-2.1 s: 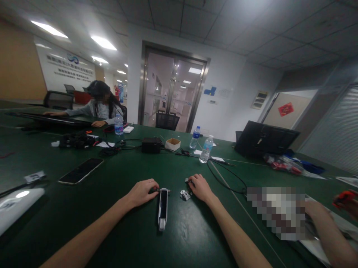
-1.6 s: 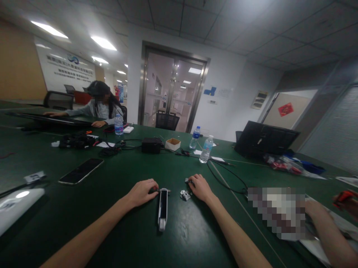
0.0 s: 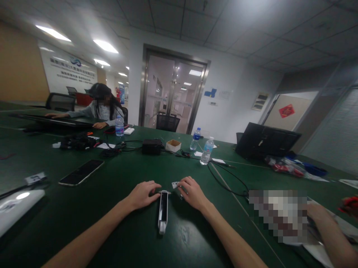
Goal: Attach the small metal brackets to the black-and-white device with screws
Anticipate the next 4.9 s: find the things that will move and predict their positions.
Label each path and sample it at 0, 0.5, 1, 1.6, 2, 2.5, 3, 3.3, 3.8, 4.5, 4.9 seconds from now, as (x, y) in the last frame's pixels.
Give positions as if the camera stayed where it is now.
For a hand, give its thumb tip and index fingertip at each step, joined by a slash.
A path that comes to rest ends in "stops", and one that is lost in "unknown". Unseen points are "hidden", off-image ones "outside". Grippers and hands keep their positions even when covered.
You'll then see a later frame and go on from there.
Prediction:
small metal bracket: (176, 185) (165, 190) (150, 188) (153, 190) (154, 192) (155, 193) (156, 192) (156, 194) stops
small metal bracket: (185, 197) (185, 197) (185, 197) (185, 197) (185, 197) (185, 197) (185, 197) (183, 194) (178, 186) (171, 192) (171, 192)
left hand: (160, 194)/(161, 189) (166, 188)/(167, 188) (153, 190)/(153, 188) (155, 195)/(157, 190) (156, 197)/(158, 192) (158, 198)/(159, 193) (158, 195)/(159, 193) (157, 193)/(157, 194) stops
right hand: (179, 188)/(177, 187) (168, 196)/(164, 192) (173, 194)/(173, 196) (172, 194)/(172, 195) (173, 194)/(172, 195) (172, 194)/(171, 194) (190, 185)/(190, 186) (184, 197)/(187, 197) (179, 189)/(180, 192) (171, 195)/(174, 198) (174, 196)/(173, 197)

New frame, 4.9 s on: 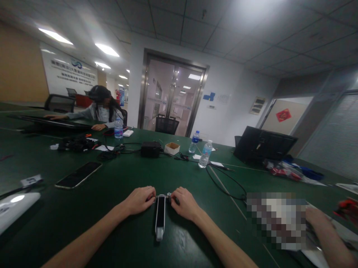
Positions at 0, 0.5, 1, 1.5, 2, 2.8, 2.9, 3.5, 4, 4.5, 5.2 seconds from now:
right hand: (172, 200)/(171, 201) (171, 200)/(171, 200) (170, 200)/(169, 200) (170, 198)/(169, 197) (189, 191)/(187, 193) (178, 195)/(177, 196) (174, 196)/(173, 197) (172, 197)/(170, 198) (171, 199)/(170, 200) stops

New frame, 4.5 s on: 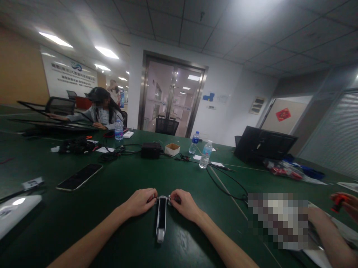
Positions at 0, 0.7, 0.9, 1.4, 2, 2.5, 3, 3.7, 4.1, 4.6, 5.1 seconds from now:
left hand: (156, 200)/(156, 201) (156, 200)/(156, 201) (156, 200)/(156, 201) (156, 200)/(156, 201) (156, 200)/(156, 201) (156, 200)/(156, 201) (155, 200)/(156, 201) (155, 200)/(156, 201) (155, 197)/(156, 197) (157, 194)/(159, 193) (162, 201)/(165, 202)
right hand: (172, 201)/(170, 200) (172, 201)/(170, 200) (172, 200)/(170, 200) (173, 200)/(170, 200) (172, 200)/(170, 200) (172, 200)/(169, 200) (172, 199)/(169, 199) (183, 191)/(181, 189) (191, 195)/(190, 194) (182, 191)/(181, 191) (167, 200)/(165, 199)

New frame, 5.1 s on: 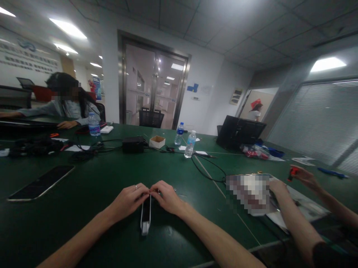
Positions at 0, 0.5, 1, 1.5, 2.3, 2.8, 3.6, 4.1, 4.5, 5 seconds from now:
left hand: (146, 195)/(149, 196) (145, 197)/(151, 195) (137, 191)/(138, 191) (140, 194)/(141, 194) (141, 193)/(142, 193) (140, 196)/(142, 194) (140, 195)/(141, 194) (141, 193)/(141, 194) (142, 193)/(143, 193) (142, 195)/(144, 192)
right hand: (151, 194)/(149, 194) (150, 195)/(150, 193) (160, 190)/(160, 190) (158, 194)/(157, 194) (158, 194)/(157, 195) (158, 194)/(158, 195) (158, 194)/(157, 195) (158, 193)/(157, 195) (158, 194)/(157, 195) (168, 196)/(166, 195)

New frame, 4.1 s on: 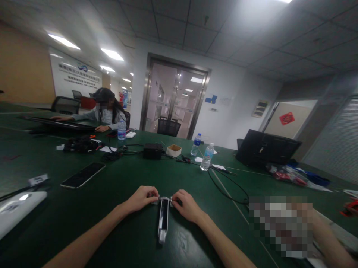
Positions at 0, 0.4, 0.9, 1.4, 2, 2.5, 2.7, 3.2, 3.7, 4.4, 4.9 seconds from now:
right hand: (174, 202)/(173, 203) (174, 202)/(172, 203) (183, 206)/(182, 205) (178, 204)/(175, 202) (175, 201)/(174, 202) stops

